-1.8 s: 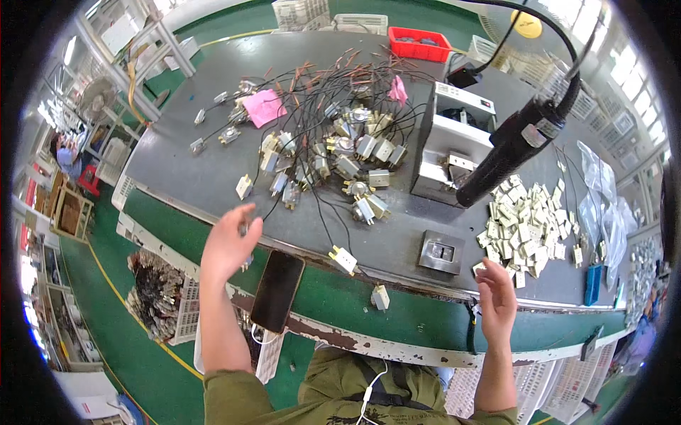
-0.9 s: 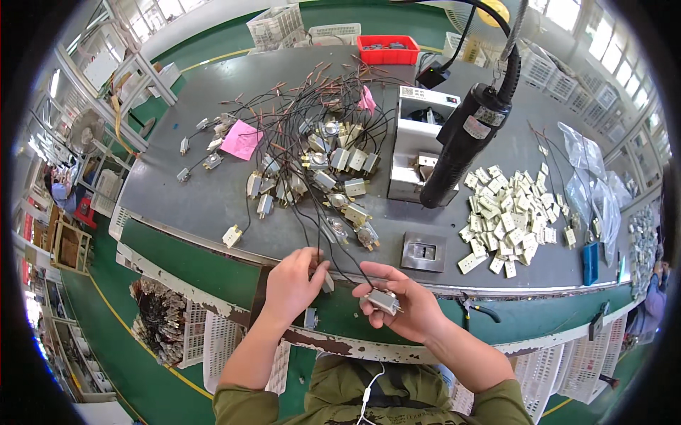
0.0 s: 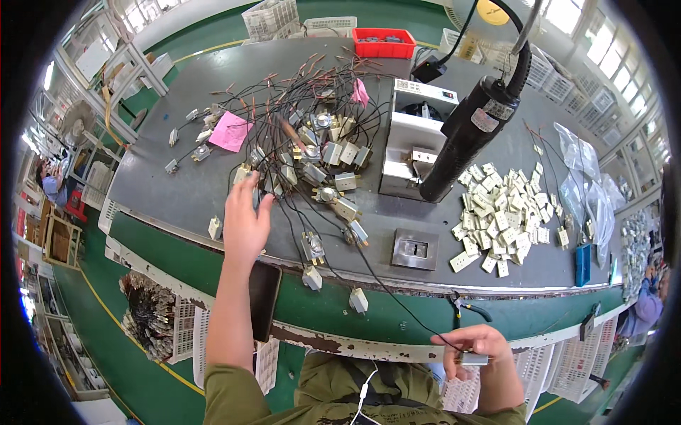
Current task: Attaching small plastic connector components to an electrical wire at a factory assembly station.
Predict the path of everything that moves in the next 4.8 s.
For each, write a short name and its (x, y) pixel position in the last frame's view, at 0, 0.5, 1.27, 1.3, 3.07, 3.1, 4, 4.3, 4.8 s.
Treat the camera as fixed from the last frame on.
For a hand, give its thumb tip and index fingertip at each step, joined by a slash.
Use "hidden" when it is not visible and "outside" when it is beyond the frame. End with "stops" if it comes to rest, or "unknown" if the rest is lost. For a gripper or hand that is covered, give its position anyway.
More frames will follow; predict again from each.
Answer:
metal thermostat with black wire: (472, 359) (465, 303) (410, 298) (409, 299) (386, 294) (387, 293) (220, 345) hidden hidden
left hand: (268, 196)/(261, 184) (228, 201)/(264, 189) (189, 205)/(206, 184) (186, 206)/(204, 184) (382, 306)/(383, 279) (381, 307)/(383, 280) (207, 349)/(211, 345) (189, 342)/(196, 341) (261, 214)/(252, 204)
right hand: (478, 343)/(435, 335) (455, 305)/(447, 288) (397, 316)/(406, 290) (397, 315)/(407, 287) (397, 309)/(399, 283) (398, 309)/(401, 283) (512, 247)/(526, 224) (506, 251)/(518, 229) (452, 281)/(457, 256)

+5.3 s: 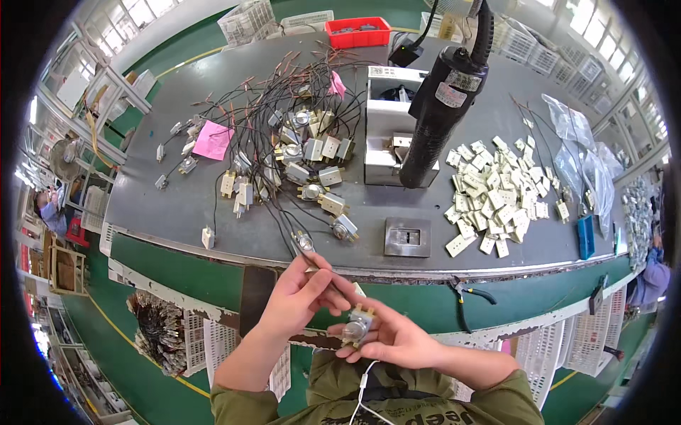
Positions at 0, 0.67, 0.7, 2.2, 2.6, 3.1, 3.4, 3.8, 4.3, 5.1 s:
metal thermostat with black wire: (358, 326) (438, 295) (440, 291) (375, 287) (372, 295) (157, 310) (226, 350) hidden hidden hidden
metal thermostat with black wire: (358, 289) (358, 289) (358, 289) (358, 289) (358, 289) (358, 289) (358, 289) (358, 289) (374, 308) (448, 301)
white plastic connector cover: hidden hidden hidden (386, 287) (397, 296) hidden hidden hidden hidden hidden
left hand: (324, 270)/(326, 266) (322, 264)/(319, 248) (305, 256)/(306, 242) (380, 300)/(376, 269) (371, 304)/(363, 276) (157, 320)/(153, 318) (217, 352)/(220, 348) (168, 296)/(163, 292) (305, 255)/(305, 231) (284, 270)/(299, 242)
right hand: (361, 350)/(346, 298) (424, 308)/(421, 280) (426, 304)/(424, 275) (392, 303)/(390, 273) (407, 306)/(409, 276) (526, 232)/(540, 206) (511, 232)/(521, 206) (467, 266)/(472, 242) (368, 316)/(365, 291) (445, 317)/(434, 285)

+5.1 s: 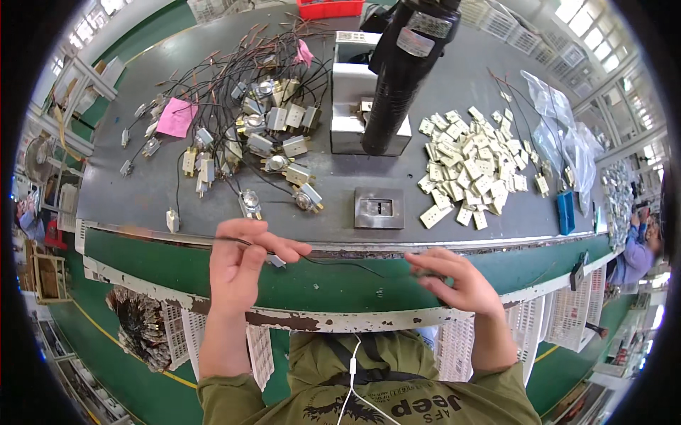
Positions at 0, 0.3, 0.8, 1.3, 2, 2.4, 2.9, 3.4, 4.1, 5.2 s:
metal thermostat with black wire: (428, 274) (409, 258) (378, 256) (357, 258) (262, 250) (173, 326) hidden hidden hidden hidden
metal thermostat with black wire: (172, 220) (172, 220) (172, 220) (172, 220) (172, 220) (172, 220) (172, 220) (195, 237) (234, 306) (392, 272)
white plastic connector cover: hidden hidden (380, 251) (363, 259) (491, 191) hidden hidden hidden hidden hidden
left hand: (245, 246)/(261, 214) (287, 234)/(297, 201) (307, 239)/(308, 204) (352, 275)/(350, 230) (252, 262)/(232, 228) (165, 331)/(171, 330) (173, 329)/(181, 328) (194, 210)/(190, 203) (194, 247)/(201, 246) (248, 230)/(257, 207)
right hand: (425, 292)/(410, 258) (394, 278)/(393, 239) (376, 275)/(366, 249) (368, 275)/(361, 244) (475, 183)/(494, 161) (496, 202)/(523, 178) (481, 206)/(503, 178) (431, 245)/(432, 214) (354, 305)/(337, 275) (376, 282)/(365, 253)

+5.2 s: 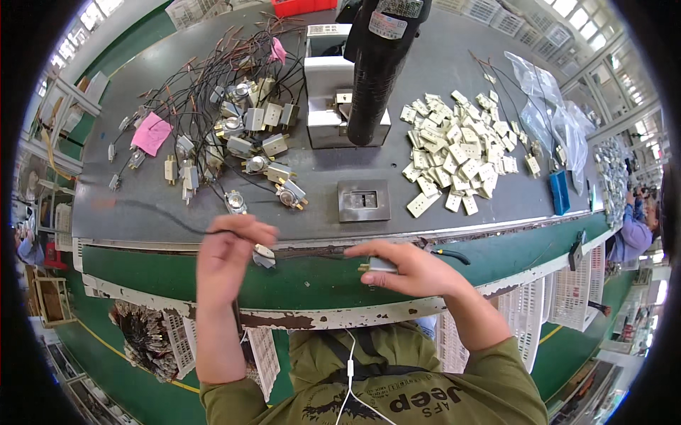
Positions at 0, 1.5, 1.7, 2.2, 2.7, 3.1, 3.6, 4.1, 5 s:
metal thermostat with black wire: (380, 266) (391, 264) (374, 267) (375, 271) (370, 270) (335, 262) (331, 259) (307, 254) hidden
white plastic connector cover: hidden hidden hidden hidden hidden (340, 261) (336, 258) (372, 248) hidden
left hand: (230, 235)/(238, 211) (240, 255)/(257, 225) (312, 266)/(322, 245) (295, 280)/(310, 251) (310, 269)/(296, 229) (332, 279)/(320, 245) (329, 275)/(325, 242) (311, 272)/(300, 239) (193, 339)/(201, 335)
right hand: (366, 277)/(352, 248) (386, 258)/(362, 246) (366, 260)/(340, 247) (367, 262)/(335, 264) (363, 261)/(330, 258) (349, 285)/(337, 245) (344, 275)/(335, 244) (377, 266)/(376, 233) (487, 187)/(498, 163)

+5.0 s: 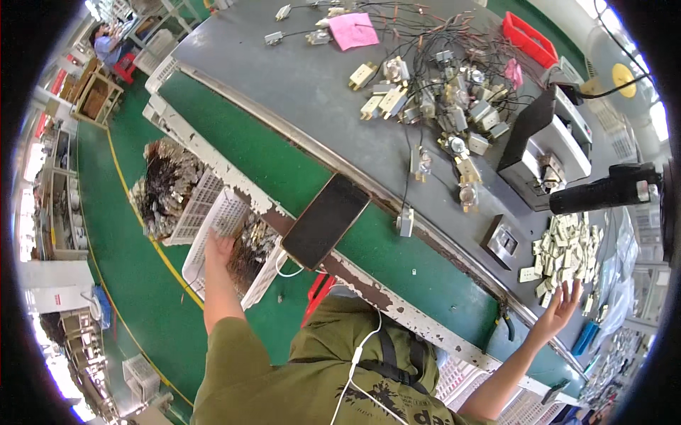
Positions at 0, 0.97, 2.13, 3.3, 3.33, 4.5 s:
metal thermostat with black wire: (405, 221) (425, 330) (508, 293) (457, 275) (457, 277) (178, 214)
left hand: (210, 228)/(220, 230) (426, 263)/(433, 257) (388, 152)/(403, 136) (451, 288)/(478, 264) (451, 289)/(477, 266) (200, 215)/(192, 221)
right hand: (561, 291)/(577, 281) (427, 334)/(422, 287) (486, 299)/(506, 273) (463, 293)/(483, 273) (464, 296)/(483, 275) (551, 288)/(569, 274)

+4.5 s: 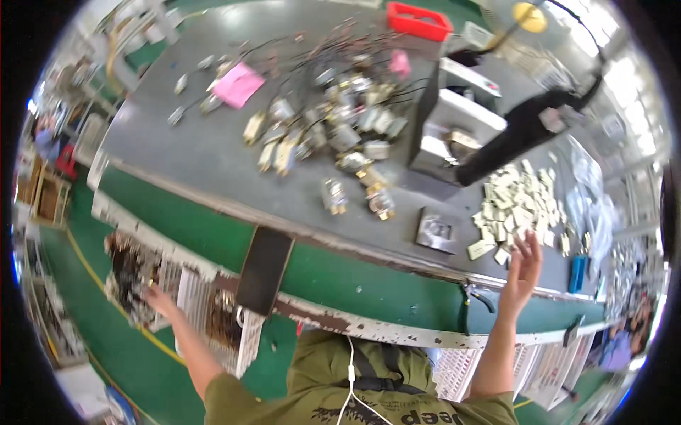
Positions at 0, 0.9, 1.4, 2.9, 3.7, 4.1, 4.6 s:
metal thermostat with black wire: (334, 195) (393, 283) (501, 324) (412, 273) (225, 207) (171, 311) hidden
left hand: (164, 286)/(159, 294) (372, 256)/(368, 263) (381, 236)/(394, 218) (405, 288)/(414, 237) (226, 220)/(187, 182) (162, 313)/(165, 308) (131, 252)/(124, 250)
right hand: (517, 254)/(531, 234) (390, 293)/(385, 247) (500, 314)/(470, 313) (417, 289)/(427, 261) (531, 232)/(557, 214) (509, 248)/(525, 227) (501, 260)/(514, 239)

